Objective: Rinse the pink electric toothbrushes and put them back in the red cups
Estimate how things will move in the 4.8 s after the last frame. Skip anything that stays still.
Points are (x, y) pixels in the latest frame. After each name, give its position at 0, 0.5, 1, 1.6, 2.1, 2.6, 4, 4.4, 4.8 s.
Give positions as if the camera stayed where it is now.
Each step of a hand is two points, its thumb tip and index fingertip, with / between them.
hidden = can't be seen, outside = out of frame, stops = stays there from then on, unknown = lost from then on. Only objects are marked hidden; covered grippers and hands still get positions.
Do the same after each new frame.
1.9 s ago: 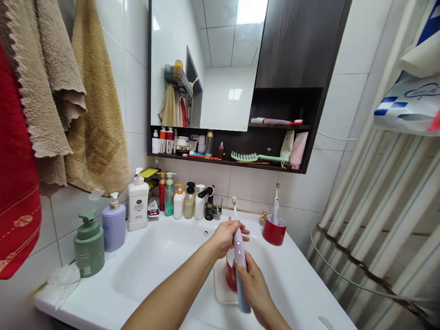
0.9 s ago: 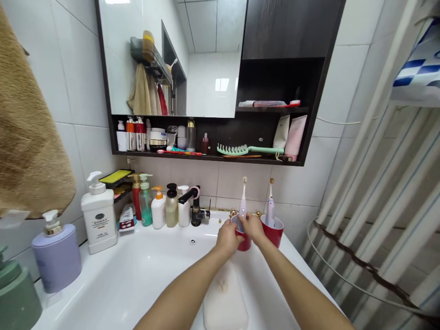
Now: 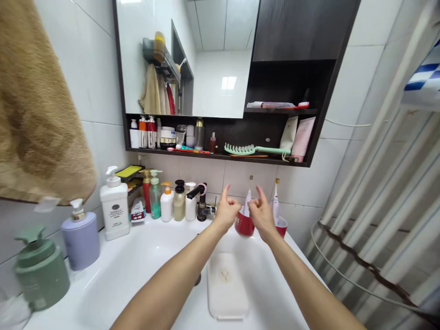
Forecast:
pink Hello Kitty electric toothbrush: (276, 209) (276, 209) (276, 209) (277, 220) (227, 260) (216, 252) outside (200, 324) (201, 282)
red cup with gold handle: (280, 227) (280, 227) (280, 227) (272, 241) (234, 285) (229, 284) (231, 278) stops
white toothbrush head with yellow tip: (276, 185) (276, 185) (276, 185) (277, 190) (218, 221) (199, 193) (235, 238) (239, 230) (217, 224)
left hand: (238, 207)/(229, 186) (241, 203)/(238, 191) (224, 212)/(240, 244) (225, 285)/(224, 296) (229, 255)/(225, 244) (213, 228)/(214, 223) (214, 297)/(234, 329) (201, 276)/(215, 300) (197, 262)/(210, 279)
right hand: (251, 203)/(258, 188) (265, 207)/(262, 194) (256, 214)/(252, 236) (271, 236)/(274, 237) (238, 287)/(238, 287) (231, 285)/(233, 272) (230, 252)/(228, 255) (237, 238)/(237, 243) (219, 224)/(220, 224)

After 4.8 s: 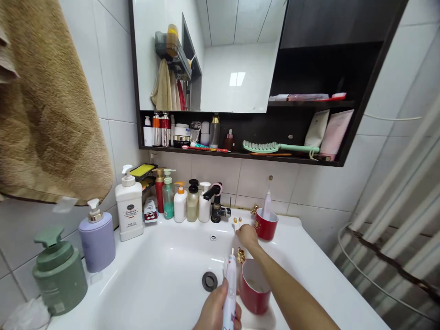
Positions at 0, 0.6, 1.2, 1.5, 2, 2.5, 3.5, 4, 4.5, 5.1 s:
pink Hello Kitty electric toothbrush: (230, 296) (231, 284) outside outside outside outside outside outside outside (275, 265)
red cup with gold handle: (255, 288) (255, 288) (255, 288) (255, 288) (255, 288) (255, 288) (255, 288) (255, 288) (255, 288) (261, 296)
white toothbrush head with yellow and dark bristles: (240, 221) (238, 221) (308, 286) outside outside (358, 314) (307, 293) (318, 263) (315, 263) (288, 211)
left hand: (222, 272)/(237, 291) (224, 272)/(240, 294) outside outside outside outside outside (277, 329)/outside (278, 322)/outside (263, 307)/(258, 286)
right hand: (237, 228)/(238, 227) (238, 221)/(239, 220) (296, 297)/(305, 311) outside outside (340, 325)/outside (289, 299)/(285, 314) (302, 288)/(279, 279) (299, 276)/(283, 277) (273, 247)/(266, 245)

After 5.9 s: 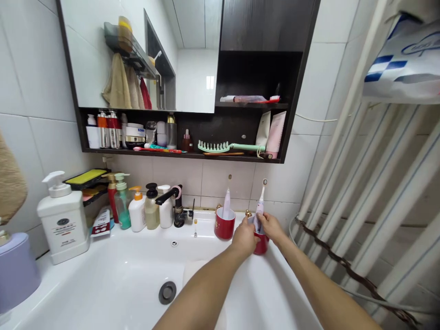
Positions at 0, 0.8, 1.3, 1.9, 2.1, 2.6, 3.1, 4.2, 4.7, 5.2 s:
plain pink and blue electric toothbrush: (227, 206) (221, 224) (208, 256) (175, 323) (175, 326) outside (186, 321) (177, 289) outside outside
red cup with gold handle: (224, 225) (220, 246) (212, 267) (198, 303) stops
red cup with gold handle: (258, 239) (251, 230) stops
white toothbrush head with pale bristles: (230, 181) (225, 191) (216, 198) (197, 224) (201, 230) (201, 235) (206, 230) (193, 225) (201, 225) (201, 225)
white toothbrush head with yellow tip: (195, 225) (195, 225) (195, 225) (195, 225) (195, 225) (195, 225) (195, 225) (195, 225) (211, 244) (209, 247)
white toothbrush head with yellow and dark bristles: (264, 187) (255, 185) stops
left hand: (258, 239)/(257, 231) (220, 252)/(220, 246) unknown
right hand: (257, 213)/(255, 219) (226, 219)/(228, 213) (203, 241)/(204, 233) (177, 259)/(175, 259) (179, 260)/(178, 262) (183, 263)/(183, 268) (193, 245)/(190, 252) (188, 228)/(189, 228) (193, 259)/(199, 268) (190, 274)/(197, 287)

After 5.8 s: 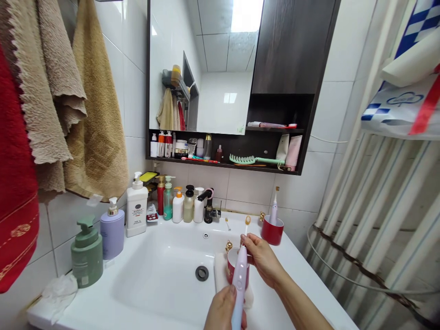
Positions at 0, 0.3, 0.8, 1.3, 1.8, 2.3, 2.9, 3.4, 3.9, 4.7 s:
plain pink and blue electric toothbrush: (239, 289) (241, 286) (237, 273) (243, 243) (253, 212) (250, 208) stops
pink Hello Kitty electric toothbrush: (274, 214) (274, 214) (274, 214) (274, 214) (274, 214) (274, 214) (274, 214) (274, 214) (274, 214) (235, 257)
red cup with gold handle: (234, 268) (234, 268) (234, 268) (240, 268) (251, 230) (251, 224) stops
red cup with gold handle: (272, 230) (272, 230) (272, 230) (272, 230) (272, 230) (272, 230) (272, 230) (272, 230) (271, 230) (240, 278)
white toothbrush head with yellow tip: (247, 225) (249, 224) (241, 213) (250, 206) (256, 190) (250, 188) stops
white toothbrush head with yellow and dark bristles: (276, 192) (276, 192) (276, 192) (276, 192) (276, 192) (276, 192) (276, 192) (276, 192) (276, 192) (228, 220)
left hand: (233, 279)/(245, 301) (235, 275)/(245, 296) (233, 259)/(243, 274) (238, 274)/(239, 264) (252, 230)/(251, 226) (251, 223)/(249, 215) (258, 201)/(239, 176) (239, 190)/(251, 214) (250, 260)/(247, 269) (238, 247)/(235, 239)
right hand: (243, 234)/(247, 245) (243, 233)/(250, 246) (241, 237)/(239, 248) (243, 234)/(243, 235) (250, 212)/(250, 215) (249, 206)/(251, 206) (256, 201)/(268, 181) (265, 201)/(260, 220) (271, 225)/(272, 224) (245, 280)/(243, 281)

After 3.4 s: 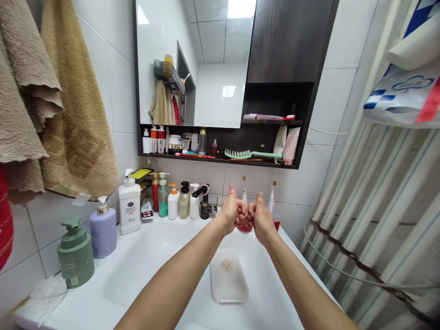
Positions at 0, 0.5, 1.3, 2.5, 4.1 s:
pink Hello Kitty electric toothbrush: (271, 204) (271, 204) (230, 253) (216, 267) (253, 248)
red cup with gold handle: (275, 222) (267, 225) (233, 275) stops
white toothbrush head with yellow and dark bristles: (274, 186) (274, 186) (224, 216) (195, 219) (216, 220)
left hand: (231, 186)/(243, 211) (243, 256)/(241, 265) (232, 244)/(229, 235) (200, 230)/(201, 231) (218, 225)/(220, 227)
right hand: (258, 197)/(253, 217) (267, 221)/(268, 220) (238, 277)/(236, 278) (221, 286)/(218, 293) (257, 262)/(257, 274)

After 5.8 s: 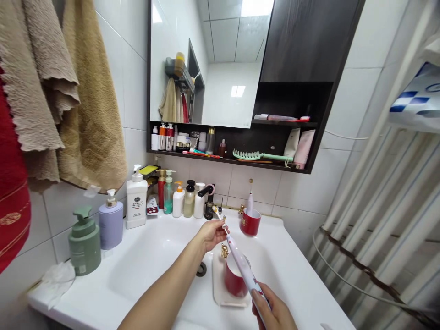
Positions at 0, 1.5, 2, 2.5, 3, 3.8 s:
pink Hello Kitty electric toothbrush: (244, 270) (234, 268) (233, 267) (231, 261) (242, 246) (281, 223)
red cup with gold handle: (235, 277) (235, 277) (235, 277) (235, 277) (240, 280) (280, 244)
white toothbrush head with pale bristles: (217, 214) (217, 215) (217, 215) (225, 203) (248, 208) (284, 197)
left hand: (225, 221)/(224, 224) (224, 227)/(224, 233) (225, 227)/(227, 233) (229, 217)/(233, 222) (235, 287)/(237, 274) (280, 245)/(278, 240)
right hand: (252, 289)/(247, 287) (236, 288)/(236, 284) (235, 288)/(236, 281) (229, 263)/(225, 269) (240, 243)/(240, 243) (281, 224)/(278, 226)

